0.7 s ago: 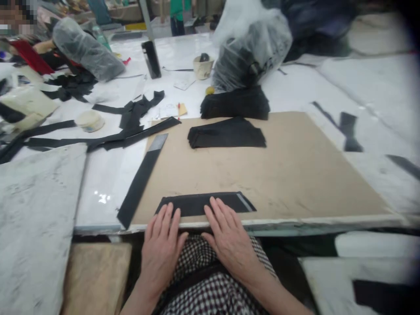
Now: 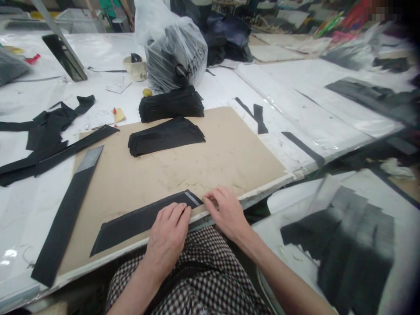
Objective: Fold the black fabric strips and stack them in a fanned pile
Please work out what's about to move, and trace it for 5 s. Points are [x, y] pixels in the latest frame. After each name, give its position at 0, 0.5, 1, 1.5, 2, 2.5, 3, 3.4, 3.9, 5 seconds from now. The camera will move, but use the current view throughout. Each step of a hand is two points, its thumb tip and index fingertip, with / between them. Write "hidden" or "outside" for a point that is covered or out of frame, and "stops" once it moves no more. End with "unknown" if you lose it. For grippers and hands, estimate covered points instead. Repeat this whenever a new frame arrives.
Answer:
black fabric strip with angled ends: [146, 219] [143, 220] [142, 220] [141, 221] [142, 221] [143, 221] [151, 216] [150, 214] [152, 213] [154, 213]
left hand: [185, 221]/[191, 208] [185, 219]/[191, 206] [185, 220]/[191, 206] [185, 220]/[190, 206] [186, 219]/[191, 205] [185, 220]/[190, 206] [141, 230]/[145, 219] [91, 247]/[91, 243] [91, 243]/[90, 236] [96, 253]/[101, 232]
right hand: [206, 199]/[207, 202] [202, 199]/[202, 203] [202, 196]/[200, 196] [205, 210]/[194, 204] [192, 216]/[187, 190] [189, 221]/[187, 192] [215, 214]/[208, 212] [129, 244]/[117, 238] [128, 241]/[119, 234] [124, 240]/[111, 228]

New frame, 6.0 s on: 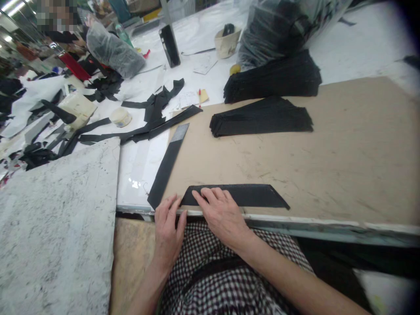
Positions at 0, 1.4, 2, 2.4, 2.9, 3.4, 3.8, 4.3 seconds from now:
black fabric strip with angled ends: [234, 195] [239, 193] [224, 197] [223, 197] [229, 198] [234, 197] [235, 198] [241, 197]
left hand: [183, 215]/[183, 200] [191, 196]/[188, 195] [190, 188]/[191, 191] [187, 199]/[194, 192] [203, 195]/[210, 190] [223, 197]/[228, 185] [223, 199]/[223, 194] [231, 195]/[232, 185]
right hand: [204, 206]/[194, 192] [207, 195]/[203, 183] [207, 190]/[205, 190] [211, 196]/[204, 193] [238, 193]/[229, 189] [249, 196]/[238, 190] [249, 196]/[240, 191] [265, 196]/[260, 186]

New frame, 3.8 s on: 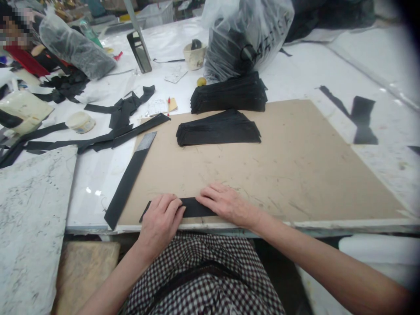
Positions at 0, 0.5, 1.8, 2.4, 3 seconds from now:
black fabric strip with angled ends: [193, 207] [197, 207] [183, 210] [185, 210] [187, 208]
left hand: [181, 210]/[182, 204] [189, 206]/[189, 196] [226, 197]/[227, 195] [220, 205]/[225, 204] [224, 210]/[227, 199]
right hand: [205, 205]/[198, 200] [218, 204]/[216, 194] [236, 211]/[231, 203] [238, 212]/[232, 203] [233, 209]/[225, 195]

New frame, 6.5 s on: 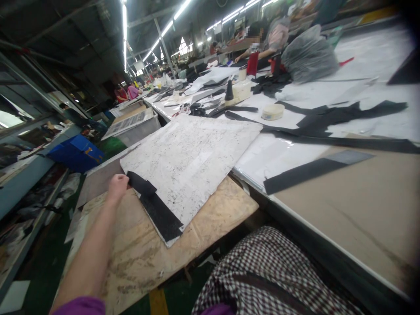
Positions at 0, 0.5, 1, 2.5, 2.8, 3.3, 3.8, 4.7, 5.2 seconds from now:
wide black fabric strip: [142, 185] [131, 138] [266, 147] outside outside outside outside stops
black fabric strip with grey tip: [308, 172] [308, 172] [308, 172] [308, 172] [308, 172] [317, 170] [302, 173] [321, 163] outside
left hand: [139, 179]/[138, 179] [121, 131]/[124, 132] [299, 126]/[287, 131] [362, 221]/[386, 234] [337, 226]/[358, 236] [303, 189]/[315, 187] [298, 172]/[293, 173] [311, 165]/[321, 162] [348, 282]/[416, 283]

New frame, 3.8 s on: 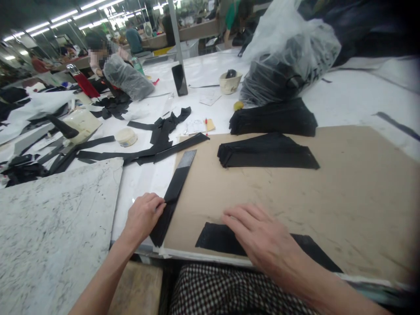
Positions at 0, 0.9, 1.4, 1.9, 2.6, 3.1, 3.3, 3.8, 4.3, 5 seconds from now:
black fabric strip with grey tip: [172, 192] [163, 202] outside [259, 277] [249, 251] [251, 247] [252, 247] [253, 244] [257, 244] [256, 245]
left hand: [164, 204]/[164, 206] [143, 235]/[149, 226] outside/[250, 290] [224, 267]/[214, 241] [228, 246]/[215, 226] unknown
right hand: [238, 228]/[222, 221] [183, 244]/[169, 206] [322, 313]/[299, 290] [366, 293]/[357, 302] [326, 257]/[344, 274] [324, 255]/[344, 273] [321, 255]/[342, 274] [316, 255]/[342, 275] stops

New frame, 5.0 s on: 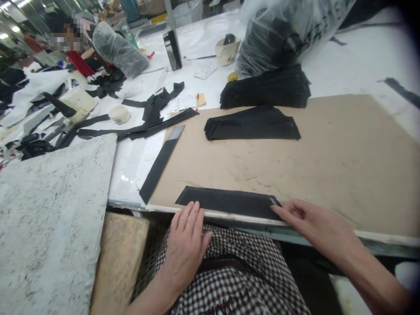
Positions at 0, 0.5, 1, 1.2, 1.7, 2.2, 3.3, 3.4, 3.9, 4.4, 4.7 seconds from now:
left hand: [206, 230]/[207, 210] [218, 224]/[224, 206] [233, 221]/[241, 212] [229, 220]/[238, 212] [228, 216]/[236, 207] [230, 217]/[237, 208] [206, 212]/[213, 199] [211, 216]/[216, 199] [215, 222]/[224, 204] [218, 221]/[224, 204] [224, 223]/[225, 203]
right hand: [273, 208]/[293, 223] [275, 206]/[289, 221] [277, 208]/[289, 220] [278, 208]/[289, 220] [280, 206]/[292, 222] [282, 209]/[286, 214] [281, 197]/[286, 209] [281, 196]/[286, 208] [279, 203]/[287, 216] stops

